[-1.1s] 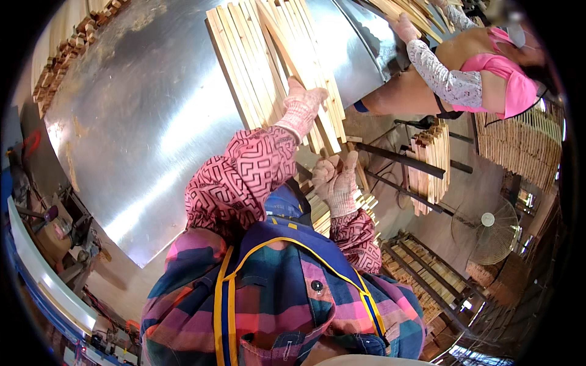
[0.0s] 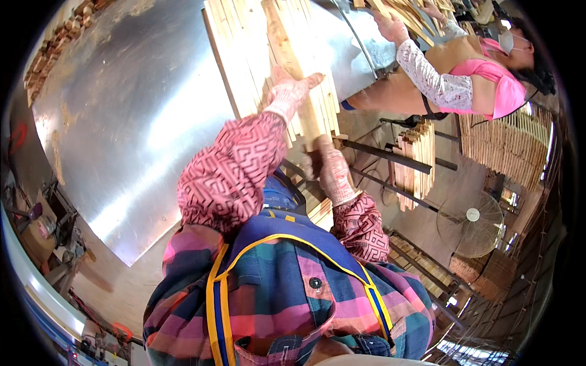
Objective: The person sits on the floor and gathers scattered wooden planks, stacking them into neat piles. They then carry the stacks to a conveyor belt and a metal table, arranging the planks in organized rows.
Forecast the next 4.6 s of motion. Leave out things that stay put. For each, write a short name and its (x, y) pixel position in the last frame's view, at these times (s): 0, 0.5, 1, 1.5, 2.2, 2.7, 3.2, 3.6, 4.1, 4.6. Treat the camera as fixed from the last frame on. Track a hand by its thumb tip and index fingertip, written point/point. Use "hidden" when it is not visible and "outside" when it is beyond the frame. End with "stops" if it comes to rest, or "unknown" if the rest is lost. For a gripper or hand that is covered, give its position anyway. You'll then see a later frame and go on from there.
bundle of pale wooden planks: (261, 59) (261, 59) (270, 82) (205, 169) (89, 276) (69, 236) (67, 265) (57, 263) stops
single knotty wooden plank: hidden hidden hidden hidden hidden hidden hidden (63, 267) (50, 289) (60, 278)
left hand: (312, 82)/(276, 72) (226, 112)/(209, 93) (231, 87)/(207, 81) (168, 170)/(174, 154) (115, 283)/(95, 258) (67, 259)/(64, 254) (110, 286)/(108, 284) (111, 292)/(109, 289) (84, 326)/(81, 321) (83, 316)/(76, 302)
right hand: (319, 140)/(306, 149) (344, 83)/(348, 78) (310, 79)/(327, 64) (245, 167)/(266, 138) (154, 253)/(142, 208) (72, 210)/(63, 177) (64, 229)/(63, 206) (74, 216)/(71, 205) (64, 226)/(69, 210) (55, 238)/(38, 241)

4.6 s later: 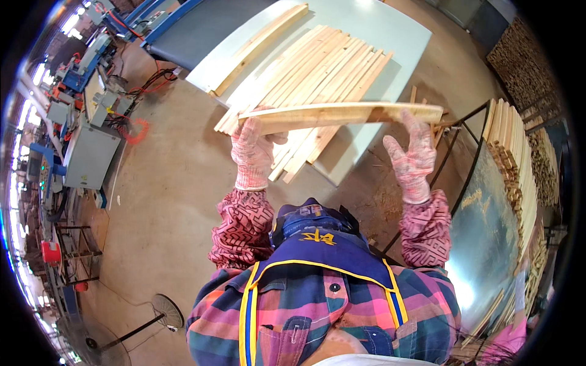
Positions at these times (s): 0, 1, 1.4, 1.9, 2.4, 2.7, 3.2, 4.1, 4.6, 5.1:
bundle of pale wooden planks: (307, 87) (307, 87) (307, 87) (302, 85) (253, 52) (239, 44) (238, 50) (425, 257) hidden hidden
single knotty wooden plank: (339, 113) (367, 138) (384, 122) (368, 113) hidden hidden hidden hidden hidden hidden
narrow bunch of wooden planks: (256, 48) (256, 48) (256, 48) (256, 37) (230, 40) (234, 33) (225, 28) hidden hidden hidden
left hand: (251, 120)/(266, 110) (298, 113)/(296, 109) (237, 109)/(238, 104) (236, 87)/(229, 69) (215, 82)/(211, 77) (216, 80)/(213, 73) (206, 73)/(197, 67) (397, 317)/(416, 311) (421, 354)/(438, 346) outside
right hand: (388, 138)/(405, 113) (375, 169)/(367, 172) (374, 132)/(384, 123) (358, 112)/(375, 126) (304, 89)/(318, 93) (298, 90)/(311, 87) (283, 79)/(298, 81) (379, 338)/(377, 332) outside/(380, 364) outside

